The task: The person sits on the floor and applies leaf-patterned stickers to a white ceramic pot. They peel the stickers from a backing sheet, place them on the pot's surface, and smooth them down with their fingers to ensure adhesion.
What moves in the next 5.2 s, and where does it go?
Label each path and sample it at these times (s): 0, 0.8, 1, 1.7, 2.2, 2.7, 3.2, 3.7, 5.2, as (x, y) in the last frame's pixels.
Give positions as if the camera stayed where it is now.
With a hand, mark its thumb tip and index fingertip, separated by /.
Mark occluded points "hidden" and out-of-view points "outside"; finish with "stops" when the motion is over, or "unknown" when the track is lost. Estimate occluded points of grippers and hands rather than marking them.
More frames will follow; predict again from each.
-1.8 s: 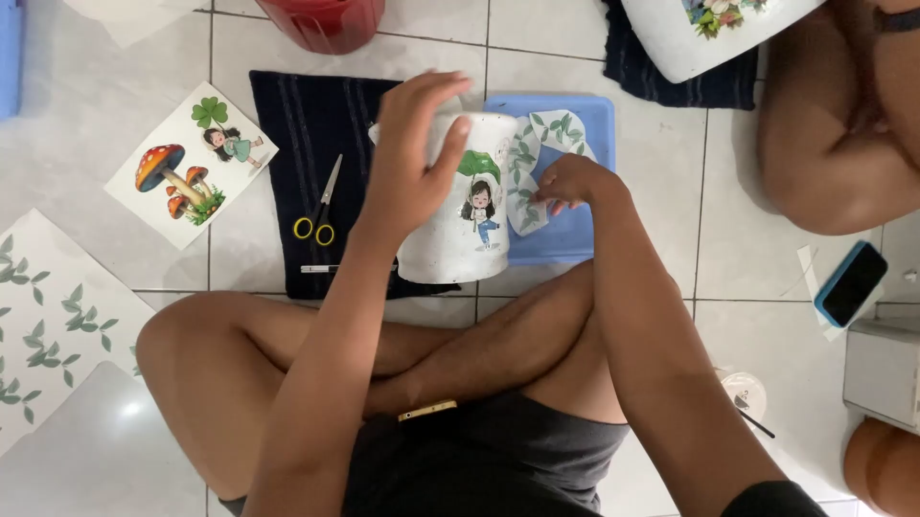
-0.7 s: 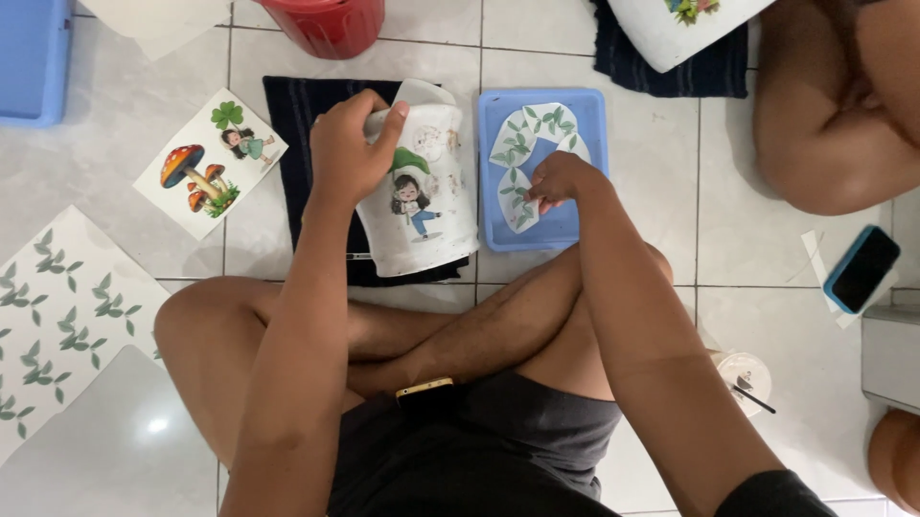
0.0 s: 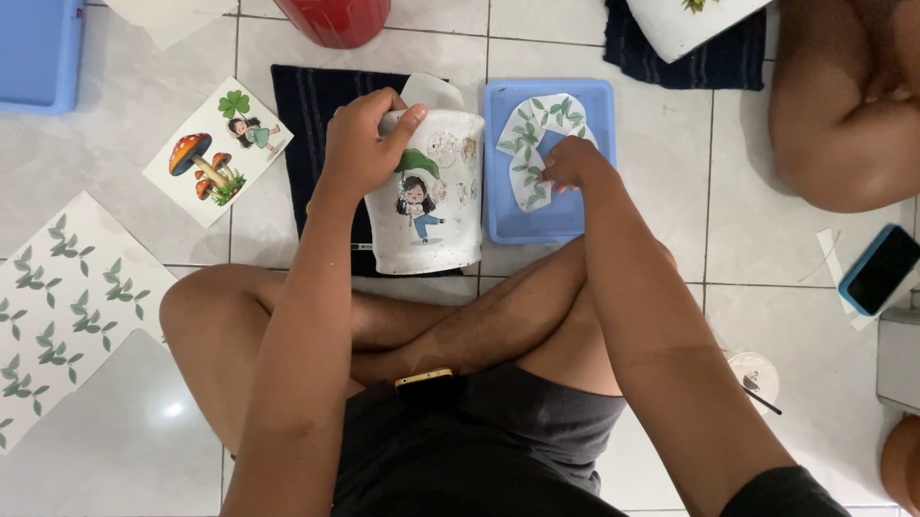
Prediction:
white ceramic pot: (424, 191) (417, 193) (416, 193) (405, 192) (405, 192) (405, 192) (432, 190) (424, 197) (384, 195)
leaf-patterned sticker: (529, 178) (515, 177) (515, 180) (516, 174) (436, 264) (426, 199) (538, 103) (528, 180) (383, 220)
left hand: (422, 109)/(395, 134) (416, 110)/(393, 134) (416, 111)/(393, 133) (358, 145)/(351, 94) (408, 259)/(400, 216) (393, 197)/(385, 195) (441, 115)/(406, 133) (443, 122)/(409, 136) (355, 228)/(356, 220)
right hand: (539, 181)/(550, 187) (527, 176)/(534, 177) (522, 180)/(533, 178) (528, 171)/(548, 181) (452, 261)/(461, 260) (449, 195)/(457, 198) (557, 113)/(555, 119) (548, 182)/(556, 183) (404, 217)/(403, 215)

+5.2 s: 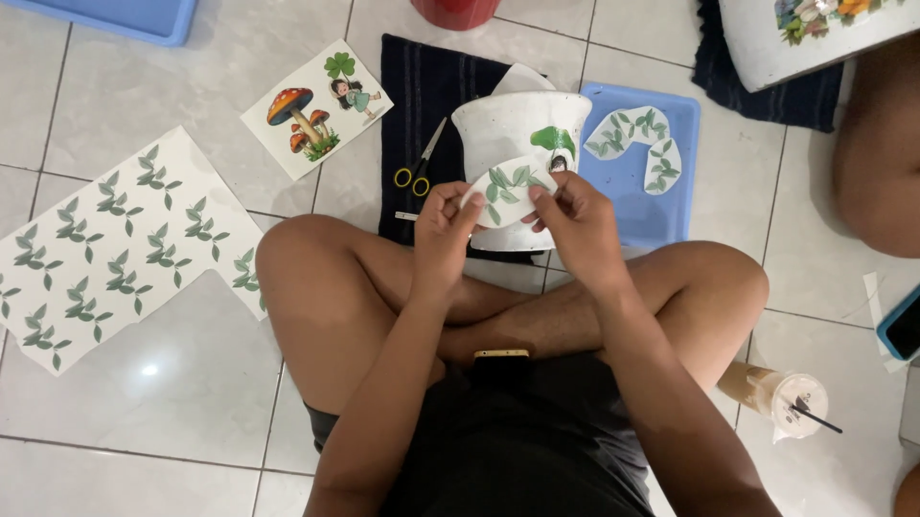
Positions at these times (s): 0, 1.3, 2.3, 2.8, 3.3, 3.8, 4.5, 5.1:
leaf-patterned sticker: (509, 191) (518, 173) (480, 179) (497, 169) (517, 143) (513, 140) stops
left hand: (480, 195)/(474, 189) (509, 142)/(505, 120) (466, 146)/(464, 128) (482, 138)/(484, 123) (507, 111)/(507, 96) (505, 104)/(505, 85) (501, 100)/(489, 72) (497, 98)/(486, 75)
right hand: (537, 189)/(531, 189) (597, 132)/(583, 121) (555, 142)/(541, 150) (516, 79)/(505, 68) (538, 117)/(537, 112) (531, 115)/(538, 119) (530, 130)/(543, 130) (533, 129)/(549, 133)

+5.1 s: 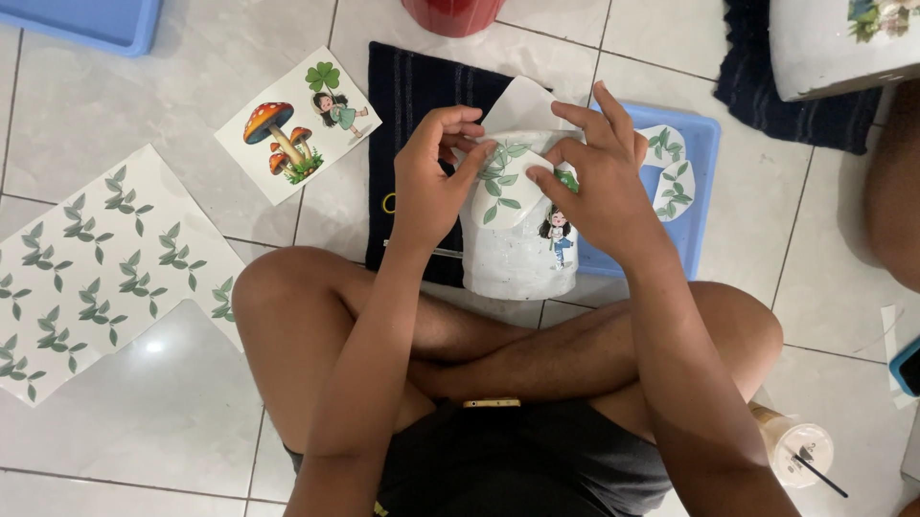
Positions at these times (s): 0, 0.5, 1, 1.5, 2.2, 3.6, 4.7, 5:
leaf-patterned sticker: (506, 184) (505, 183) (520, 197) (529, 195) (530, 198) (527, 196) stops
white sticker backing paper: hidden hidden hidden hidden hidden (536, 207) (545, 229) (548, 242)
left hand: (491, 143)/(479, 117) (487, 142)/(485, 121) (497, 136)/(522, 139) (509, 140)/(529, 142) (511, 138)/(530, 140) (516, 153)/(528, 140) stops
right hand: (532, 174)/(550, 179) (530, 172)/(547, 180) (553, 182)/(563, 188) (548, 191)/(577, 214) (541, 188)/(583, 219) (557, 220)/(552, 234) (564, 237)/(570, 263) (566, 248)/(574, 273)

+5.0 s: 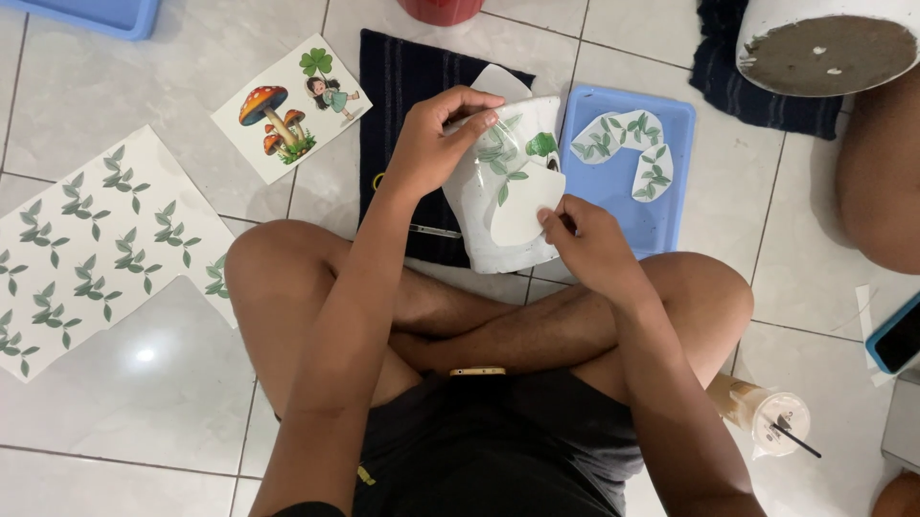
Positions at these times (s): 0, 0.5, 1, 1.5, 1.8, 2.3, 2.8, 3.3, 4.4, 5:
white sticker backing paper: (528, 207) (537, 231) (549, 258) (507, 225) (505, 220) stops
left hand: (493, 116)/(503, 105) (492, 116)/(502, 104) (490, 140)/(505, 99) (477, 156)/(498, 99) (476, 152)/(500, 94) (497, 128)/(501, 114) (503, 128)/(500, 116) (513, 125)/(500, 115) (522, 120)/(493, 140) (525, 113)/(486, 130)
right hand: (544, 212)/(552, 237) (555, 230)/(577, 258) (568, 235)/(584, 266) (527, 226)/(544, 241) (522, 226)/(543, 240) (519, 221)/(536, 235) (518, 221)/(534, 235) (518, 220)/(536, 233) (518, 217)/(543, 235) (522, 215)/(547, 234)

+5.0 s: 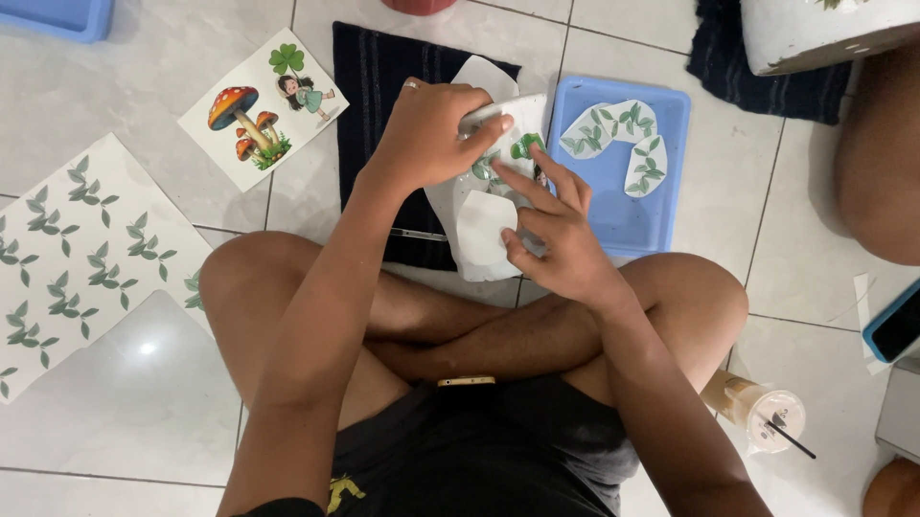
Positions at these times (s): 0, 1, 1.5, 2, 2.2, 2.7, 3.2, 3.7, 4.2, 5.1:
leaf-patterned sticker: (487, 159) (482, 145) (482, 141) (477, 145) (478, 163) (479, 165) (477, 163) (471, 166) (477, 164) (481, 162)
white sticker backing paper: (486, 227) (489, 198) (495, 188) (507, 178) (537, 155) (606, 95) (592, 85) (537, 52) (547, 39) (560, 31)
left hand: (506, 118)/(465, 137) (466, 152)/(467, 115) (464, 140)/(469, 119) (460, 140)/(465, 121) (459, 143)/(466, 122) (472, 173)/(458, 117) (472, 180)/(457, 115) (464, 181)/(449, 120) (466, 155)/(451, 127) (470, 157)/(457, 124)
right hand: (505, 228)/(532, 247) (513, 197)/(521, 223) (523, 185)/(501, 190) (535, 167)/(512, 165) (570, 148)/(548, 151) (630, 115)/(616, 102) (603, 107)/(621, 100) (490, 138)/(529, 80) (481, 135)/(528, 69) (486, 129)/(538, 57)

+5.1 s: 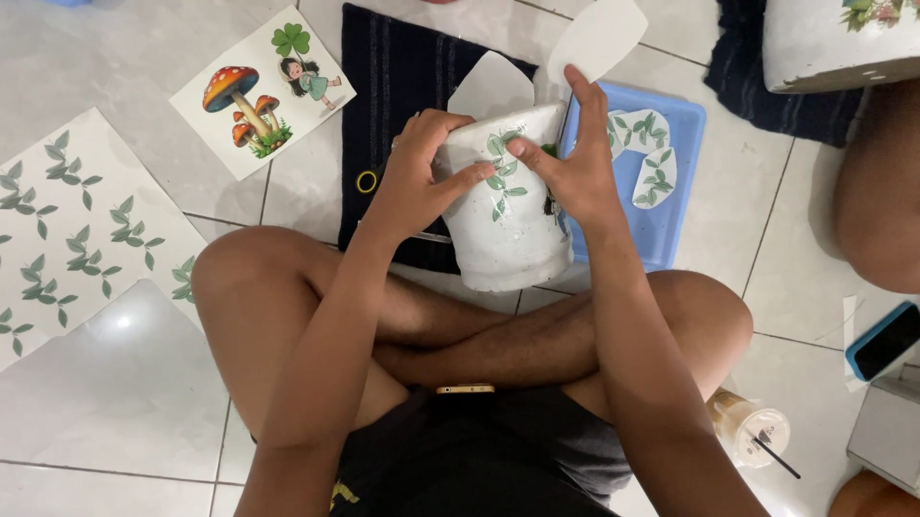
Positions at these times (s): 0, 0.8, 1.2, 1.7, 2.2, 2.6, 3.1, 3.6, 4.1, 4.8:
white ceramic pot: (505, 197) (505, 197) (500, 199) (501, 199) (500, 198) (520, 198) (528, 199) (519, 204) stops
leaf-patterned sticker: (502, 174) (504, 175) (494, 176) (497, 177) (494, 174) (530, 171) (536, 164) (516, 171) stops
white sticker backing paper: (597, 43) (600, 38) (581, 28) (596, 22) (617, 24) (629, 40) (629, 65) (630, 78) (623, 82) (627, 64)
left hand: (492, 170)/(480, 133) (484, 164)/(485, 126) (480, 165)/(475, 145) (486, 175)/(479, 132) (479, 140)/(481, 144) (526, 168)/(512, 111) (528, 187)/(514, 120) (512, 210)/(498, 121) (508, 199)/(493, 125) (498, 199)/(489, 126)
right hand: (509, 140)/(568, 67) (507, 145)/(575, 64) (479, 149)/(553, 55) (492, 136)/(568, 46) (518, 118)/(588, 46) (528, 142)/(596, 64) (529, 158)/(596, 90) (524, 197)/(607, 108) (526, 192)/(599, 109) (539, 158)/(606, 92)

